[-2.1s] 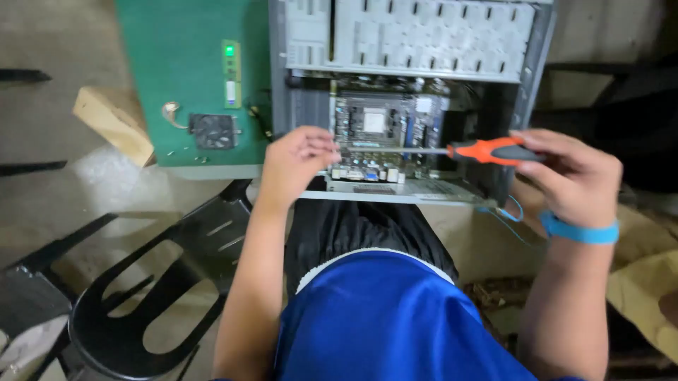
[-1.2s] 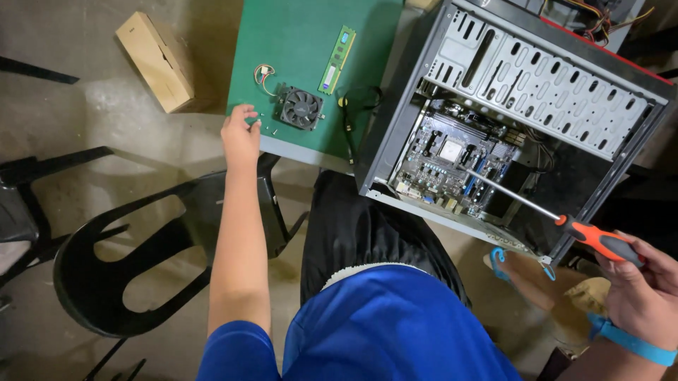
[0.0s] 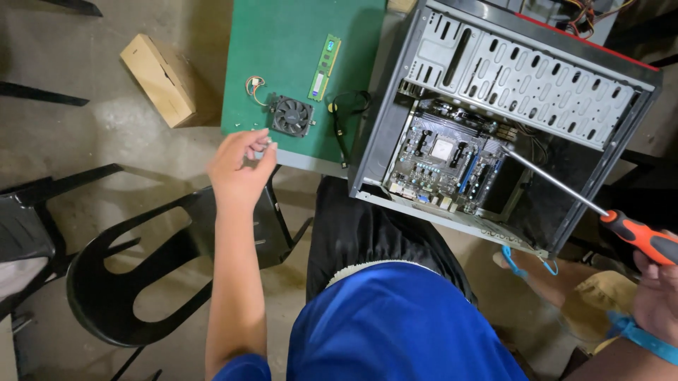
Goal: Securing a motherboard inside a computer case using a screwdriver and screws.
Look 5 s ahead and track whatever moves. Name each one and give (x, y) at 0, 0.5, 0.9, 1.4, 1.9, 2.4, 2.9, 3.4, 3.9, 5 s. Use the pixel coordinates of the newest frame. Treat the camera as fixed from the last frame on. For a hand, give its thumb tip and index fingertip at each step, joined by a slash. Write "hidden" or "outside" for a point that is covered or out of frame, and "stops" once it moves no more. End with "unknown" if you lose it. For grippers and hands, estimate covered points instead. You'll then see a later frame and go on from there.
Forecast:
orange and black screwdriver: (609, 216) (537, 263) (544, 272) (548, 273) (552, 269) (546, 264) (566, 225) (573, 215) (582, 222) (578, 222)
small silver screw: (268, 140) (367, 180) (457, 217) (471, 224) (475, 225) (465, 219) hidden hidden hidden hidden
left hand: (271, 145)/(268, 134) (397, 191)/(397, 187) (451, 224)/(452, 214) (467, 232)/(468, 221) (470, 230)/(472, 222) (460, 220)/(458, 220) (440, 173)/(453, 182) (464, 176)/(485, 167) (468, 175)/(491, 169) (467, 183)/(494, 166)
right hand: (669, 262)/(671, 243) (613, 310)/(629, 287) (613, 321)/(629, 301) (616, 319)/(629, 299) (623, 311)/(628, 289) (617, 301)/(622, 281) (635, 262)/(647, 246) (640, 243)/(650, 226) (642, 255)/(660, 239) (633, 254)/(652, 243)

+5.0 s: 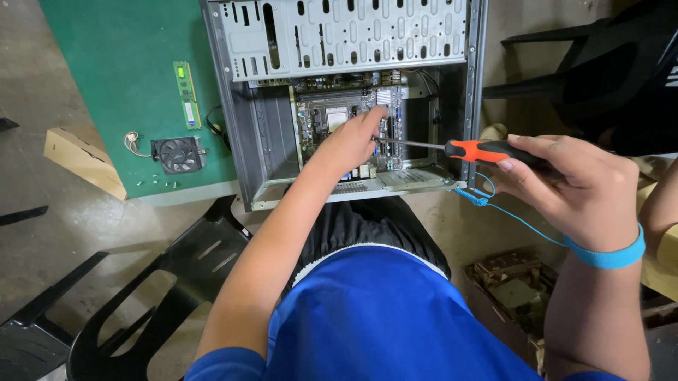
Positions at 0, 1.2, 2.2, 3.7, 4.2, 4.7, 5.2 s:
orange and black screwdriver: (448, 148) (430, 172) (429, 174) (413, 177) (405, 172) (414, 177) (421, 181)
left hand: (369, 145)/(385, 117) (360, 156)/(349, 156) (359, 156)/(351, 157) (392, 180)/(405, 165) (398, 185)/(415, 179) (411, 201)/(431, 178) (422, 209)/(437, 181)
right hand: (504, 161)/(519, 140) (472, 199)/(464, 180) (470, 203)/(462, 188) (434, 201)/(444, 186) (444, 197)/(419, 186) (451, 198)/(421, 187) (430, 199)/(433, 171)

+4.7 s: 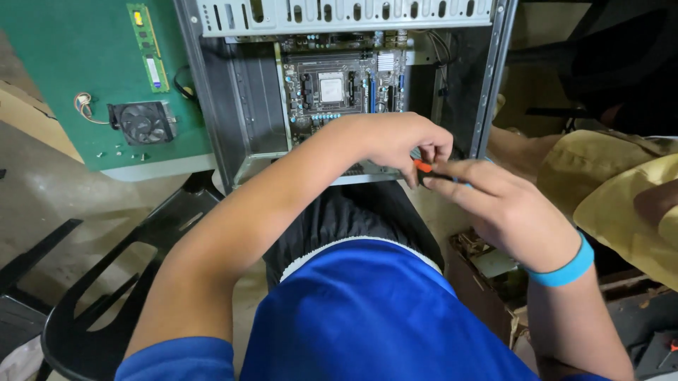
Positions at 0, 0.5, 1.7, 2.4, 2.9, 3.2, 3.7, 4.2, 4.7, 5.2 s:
left hand: (412, 189)/(437, 165) (425, 199)/(444, 169) (422, 198)/(440, 170) (409, 195)/(403, 176) (423, 196)/(439, 162) (414, 208)/(439, 164) (420, 187)/(435, 171) (425, 194)/(438, 167) (425, 205)/(441, 164) (420, 210)/(447, 165)
right hand: (462, 194)/(429, 181) (438, 193)/(444, 162) (426, 196)/(458, 192) (417, 196)/(413, 172) (426, 190)/(456, 181) (433, 189)/(440, 169) (439, 196)/(432, 177) (430, 197)/(453, 171) (429, 188)/(457, 184) (435, 190)/(455, 173)

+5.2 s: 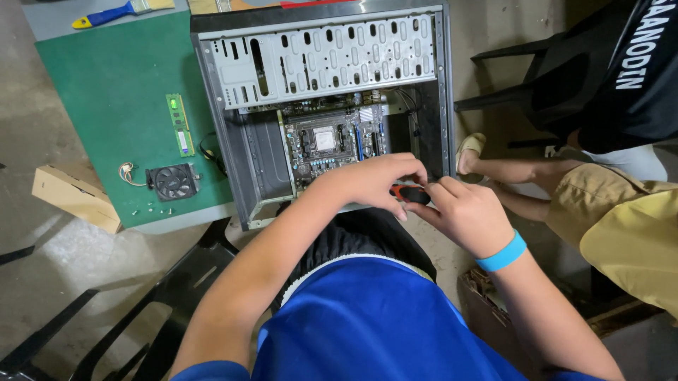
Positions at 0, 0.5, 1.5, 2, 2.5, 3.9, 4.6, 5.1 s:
orange and black screwdriver: (397, 192) (404, 194) (421, 151) (414, 144) (411, 147) (408, 152) (402, 119) (391, 110)
left hand: (405, 224)/(422, 184) (408, 207)/(420, 189) (291, 148)/(289, 160) (285, 155)/(284, 153) (274, 152)/(277, 142) (296, 149)/(290, 149) (367, 124)/(371, 109) (376, 114)/(378, 116)
right hand: (416, 206)/(428, 190) (425, 207)/(418, 191) (477, 162)/(480, 148) (472, 153)/(470, 142) (469, 154)/(468, 142) (468, 154)/(466, 142) (438, 122)/(445, 104) (417, 109)/(422, 88)

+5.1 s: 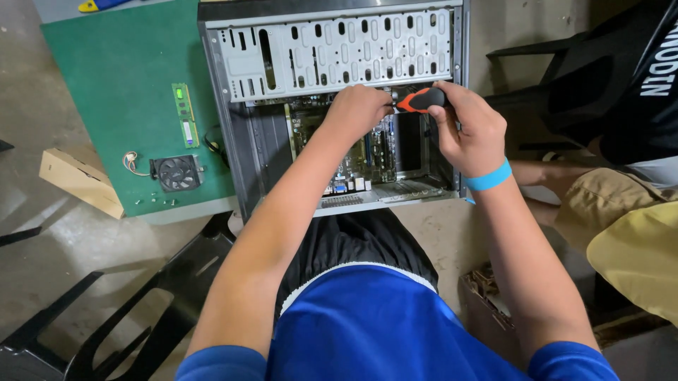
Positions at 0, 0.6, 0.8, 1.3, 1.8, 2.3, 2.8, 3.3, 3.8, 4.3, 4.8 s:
orange and black screwdriver: (402, 104) (396, 103) (394, 104) (387, 110) (388, 104) (388, 104) (390, 103) (388, 102) (383, 104) (421, 105) (444, 118)
left hand: (385, 107)/(388, 109) (384, 101)/(375, 113) (383, 103)/(371, 114) (377, 116)/(370, 118) (375, 111)/(371, 111) (375, 112)/(372, 108) (376, 110)/(369, 111) (375, 111)/(370, 109) (370, 112)/(368, 109) (352, 130)/(355, 105) (364, 140)/(367, 122)
right hand: (430, 104)/(437, 82) (425, 101)/(429, 78) (423, 103)/(422, 81) (428, 112)/(402, 97) (427, 102)/(405, 88) (427, 103)/(404, 90) (429, 101)/(407, 87) (425, 102)/(404, 88) (418, 106)/(397, 91) (467, 104)/(460, 80) (511, 116)/(511, 98)

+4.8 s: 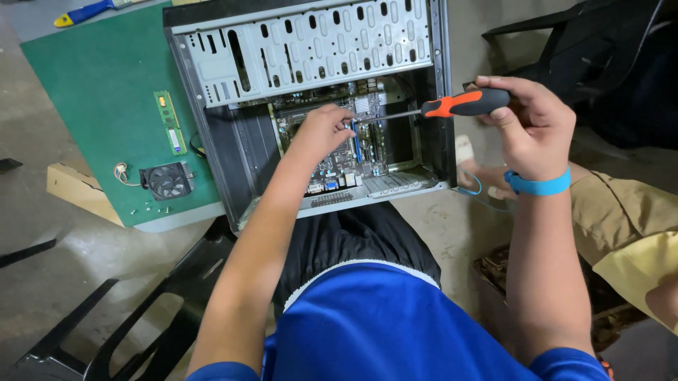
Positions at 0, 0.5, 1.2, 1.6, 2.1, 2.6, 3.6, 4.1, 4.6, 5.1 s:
orange and black screwdriver: (425, 110) (428, 107) (454, 164) (461, 157) (467, 154) (469, 155) (474, 156) (473, 156) (472, 154) (473, 150)
left hand: (353, 135)/(354, 117) (348, 122)/(352, 122) (367, 110)/(368, 104) (369, 107)/(371, 100) (370, 105)/(374, 94) (369, 109)/(369, 103) (367, 111)/(364, 112) (369, 109)/(366, 109) (371, 106)/(370, 107) (370, 99)/(370, 100)
right hand: (493, 103)/(492, 84) (499, 101)/(497, 81) (512, 185)/(509, 168) (522, 176)/(519, 159) (528, 174)/(525, 156) (532, 174)/(530, 158) (538, 175)/(534, 159) (541, 177)/(536, 161) (542, 177)/(538, 160) (543, 176)/(544, 160)

